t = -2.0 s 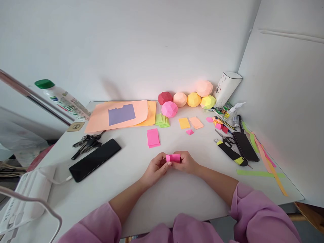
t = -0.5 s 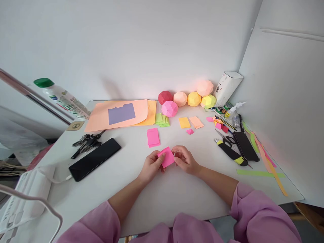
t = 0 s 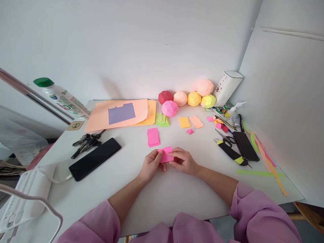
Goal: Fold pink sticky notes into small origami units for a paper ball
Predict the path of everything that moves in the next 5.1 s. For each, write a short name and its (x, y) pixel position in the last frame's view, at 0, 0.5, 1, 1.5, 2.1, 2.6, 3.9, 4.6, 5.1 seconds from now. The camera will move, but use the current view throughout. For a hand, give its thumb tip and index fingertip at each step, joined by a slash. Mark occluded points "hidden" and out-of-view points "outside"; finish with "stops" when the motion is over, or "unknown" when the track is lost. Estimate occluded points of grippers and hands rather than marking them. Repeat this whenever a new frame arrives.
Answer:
left hand: (164, 151)/(165, 156) (165, 151)/(165, 159) (169, 156)/(171, 156) (171, 157)/(171, 159) (171, 157)/(171, 161) (170, 156)/(171, 160) (171, 159)/(171, 163) (170, 156)/(168, 161) (171, 157)/(168, 161)
right hand: (171, 163)/(167, 157) (171, 162)/(168, 159) (172, 157)/(170, 159) (172, 156)/(172, 158) stops

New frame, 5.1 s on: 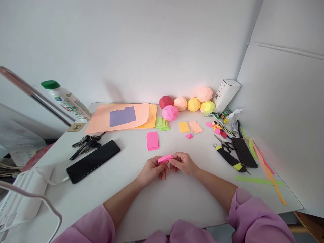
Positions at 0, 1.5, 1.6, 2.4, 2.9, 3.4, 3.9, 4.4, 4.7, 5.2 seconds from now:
left hand: (169, 161)/(167, 165) (169, 166)/(167, 168) (169, 166)/(167, 168) (166, 158)/(158, 159) (167, 159)/(169, 160) (168, 160)/(167, 164) (168, 165)/(171, 155) (170, 165)/(174, 166) (170, 166)/(173, 170) (169, 164)/(174, 163)

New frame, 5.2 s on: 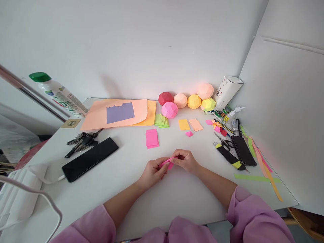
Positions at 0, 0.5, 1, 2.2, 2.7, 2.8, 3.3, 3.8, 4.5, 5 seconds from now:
pink sticky note: (168, 163) (168, 163) (168, 163) (170, 165) (170, 163) (170, 164) (170, 165) (170, 165) (170, 165) (170, 169)
left hand: (169, 163)/(174, 161) (169, 163)/(174, 161) (169, 162)/(171, 166) (168, 159)/(166, 162) (165, 158)/(164, 161) (164, 158)/(163, 160) (168, 159)/(166, 161) (166, 158)/(165, 161) (168, 158)/(166, 161) (172, 162)/(168, 165)
right hand: (171, 161)/(172, 161) (171, 160)/(172, 161) (173, 157)/(170, 160) (171, 160)/(167, 162) stops

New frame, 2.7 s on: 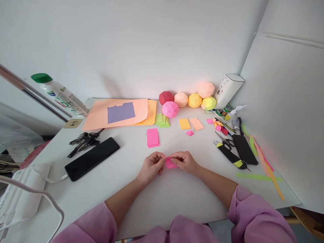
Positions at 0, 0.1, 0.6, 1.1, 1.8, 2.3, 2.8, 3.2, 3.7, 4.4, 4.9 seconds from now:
left hand: (166, 157)/(165, 160) (165, 157)/(163, 160) (168, 158)/(167, 160) (167, 158)/(165, 161) (169, 157)/(167, 160) (173, 161)/(169, 164) (173, 162)/(169, 165) (172, 160)/(169, 164) (170, 161)/(166, 166) (171, 161)/(166, 166) (170, 159)/(167, 162)

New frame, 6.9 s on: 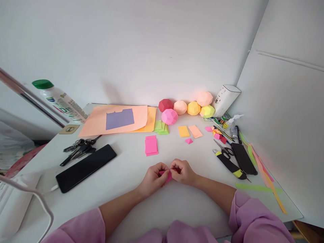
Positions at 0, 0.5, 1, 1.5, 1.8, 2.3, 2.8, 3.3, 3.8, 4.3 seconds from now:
pink sticky note: (168, 175) (167, 175) (171, 171) (170, 169) (169, 165) (167, 168) (167, 164) stops
left hand: (170, 171)/(167, 174) (168, 169)/(165, 172) (164, 163)/(161, 168) (169, 165)/(167, 161) (167, 162)/(164, 157) (169, 167)/(167, 159) (166, 167)/(161, 159) (165, 168)/(167, 162) (167, 166)/(168, 160) (167, 168)/(169, 157)
right hand: (172, 173)/(174, 172) (171, 170)/(171, 170) (174, 165)/(176, 169) (172, 164)/(171, 165) (174, 163)/(169, 164) (173, 166)/(172, 167) (171, 168)/(169, 161) (171, 171)/(169, 167) (173, 163)/(174, 167) (172, 164)/(173, 168)

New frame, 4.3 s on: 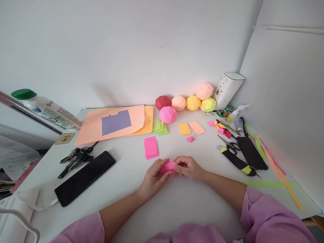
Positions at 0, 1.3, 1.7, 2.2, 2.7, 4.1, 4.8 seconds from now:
left hand: (169, 171)/(171, 159) (170, 170)/(172, 172) (170, 171)/(172, 174) (170, 171)/(172, 174) (169, 170)/(172, 172) stops

